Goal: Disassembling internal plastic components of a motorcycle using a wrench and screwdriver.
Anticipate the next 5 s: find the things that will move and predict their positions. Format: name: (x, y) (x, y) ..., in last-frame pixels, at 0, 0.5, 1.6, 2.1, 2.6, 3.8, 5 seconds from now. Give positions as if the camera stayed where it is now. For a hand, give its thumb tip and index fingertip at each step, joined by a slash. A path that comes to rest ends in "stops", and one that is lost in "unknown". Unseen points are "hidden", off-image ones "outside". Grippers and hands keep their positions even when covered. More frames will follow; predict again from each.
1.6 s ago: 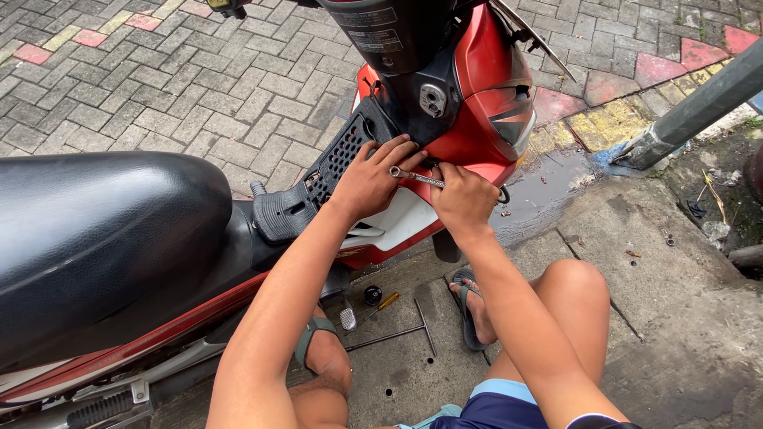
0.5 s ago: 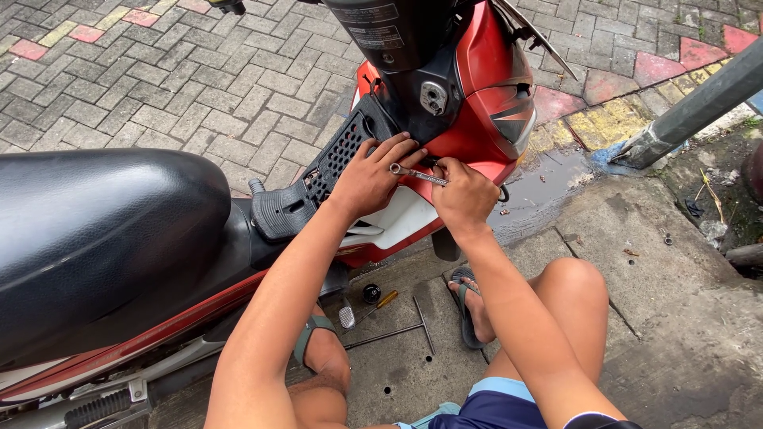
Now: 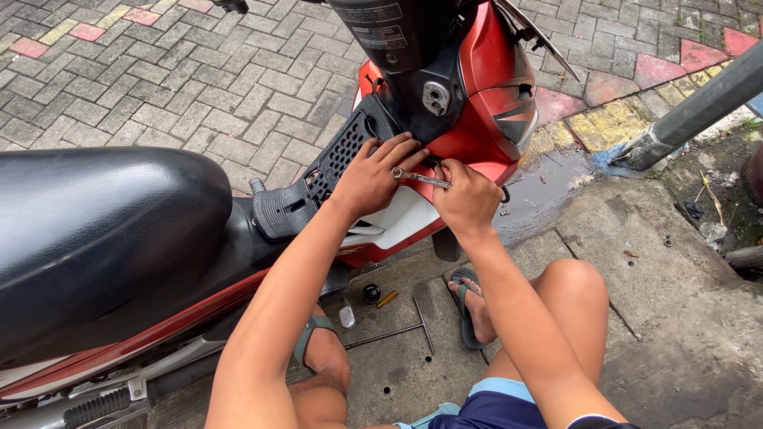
silver offset ring wrench: (444, 185) (443, 183) (442, 183) (441, 183) (442, 182) (470, 220) (445, 268)
small metal bolt: hidden hidden hidden hidden hidden (434, 192) (403, 244)
left hand: (402, 171)/(426, 151) (404, 173)/(426, 151) (403, 172)/(426, 151) (403, 171)/(426, 151) (403, 172)/(426, 151) (417, 209)/(428, 186) (394, 243)/(397, 231)
right hand: (440, 170)/(445, 167) (440, 171)/(445, 167) (442, 173)/(445, 169) (439, 172)/(444, 170) (442, 172)/(446, 166) (440, 199)/(441, 191) (403, 251)/(400, 236)

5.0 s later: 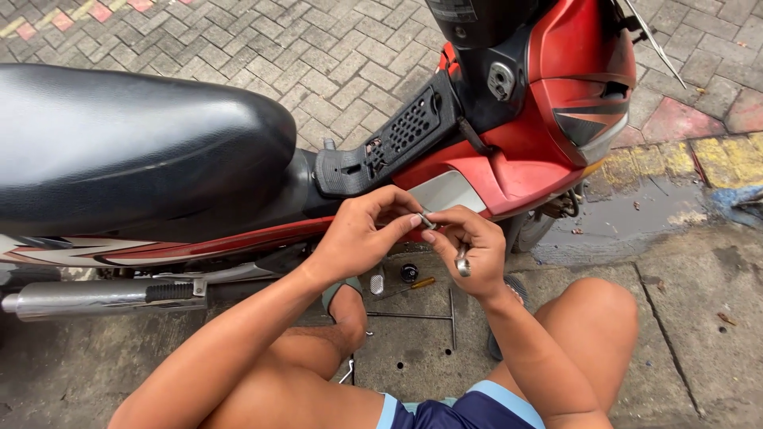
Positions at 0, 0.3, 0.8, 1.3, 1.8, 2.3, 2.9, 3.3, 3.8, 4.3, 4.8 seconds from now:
silver offset ring wrench: (463, 256) (458, 247) (445, 253) (447, 258) (443, 257) (450, 261) (432, 271) (422, 278) (448, 282) (450, 292) (433, 274)
small metal bolt: (427, 222) (421, 216) (405, 218) (405, 228) (405, 232) (418, 242) hidden hidden hidden hidden hidden
left hand: (417, 218)/(423, 208) (410, 212)/(414, 203) (395, 214)/(400, 204) (402, 235)/(402, 225) (401, 237)/(402, 224) (413, 238)/(416, 239) (377, 243)/(386, 242) (387, 281)/(391, 280) (342, 269)/(331, 264) (402, 275)/(405, 273) (419, 243)/(431, 238)
right hand: (426, 229)/(426, 214) (419, 223)/(421, 210) (412, 224)/(411, 215) (406, 241)/(410, 230) (404, 235)/(399, 228) (421, 247)/(419, 238) (423, 278)/(427, 274) (414, 280)/(417, 285) (441, 284)/(444, 287) (453, 299)/(452, 291) (435, 287)/(425, 270)

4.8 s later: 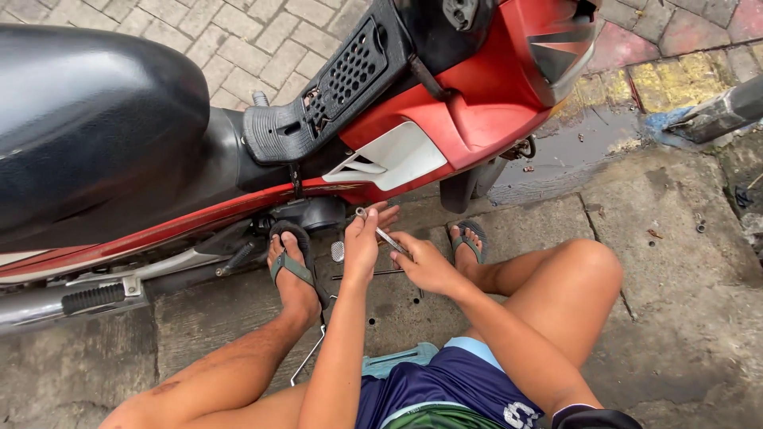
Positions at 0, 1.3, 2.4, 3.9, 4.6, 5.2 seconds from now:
silver offset ring wrench: (391, 241) (400, 223) (378, 276) (369, 291) (373, 292) hidden
left hand: (372, 211)/(385, 202) (267, 288)/(293, 271) (290, 278)/(301, 277) (311, 310)/(308, 312) (265, 299)/(264, 300) (219, 278)/(220, 274)
right hand: (394, 254)/(381, 237) (402, 237)/(398, 222) (381, 285)/(386, 274) (380, 296)/(376, 285) (377, 295)/(375, 289) (331, 304)/(335, 292)

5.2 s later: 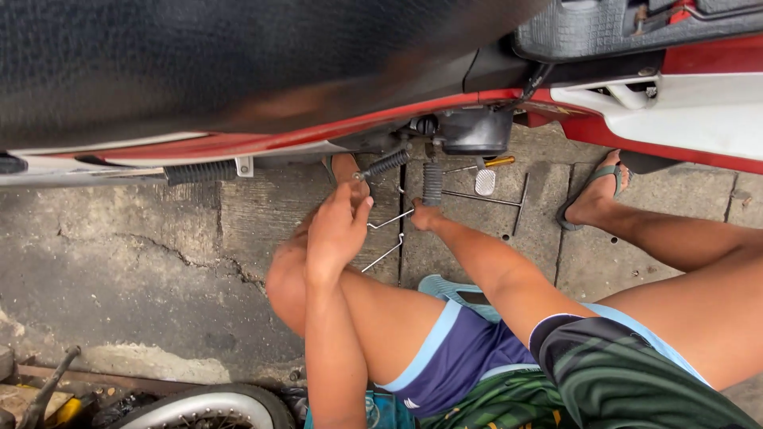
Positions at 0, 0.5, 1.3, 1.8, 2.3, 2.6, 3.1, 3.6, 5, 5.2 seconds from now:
silver offset ring wrench: hidden hidden hidden hidden (543, 205) (518, 218) (508, 219) (489, 237) stops
left hand: (368, 200)/(357, 187) (377, 184)/(366, 165) (377, 177)/(366, 160) (373, 185)/(355, 172) (389, 221)/(400, 197) (426, 228)/(445, 209) (444, 216)/(460, 199) (485, 191)/(488, 174) (512, 107)/(486, 89) (509, 115)/(490, 95)
right hand: (412, 216)/(415, 201) (406, 203)/(409, 203) (390, 180)/(392, 189) (480, 211)/(475, 204) (540, 210)/(535, 205) (532, 217)/(528, 222) (513, 221)/(509, 217) (517, 221)/(526, 197) outside outside

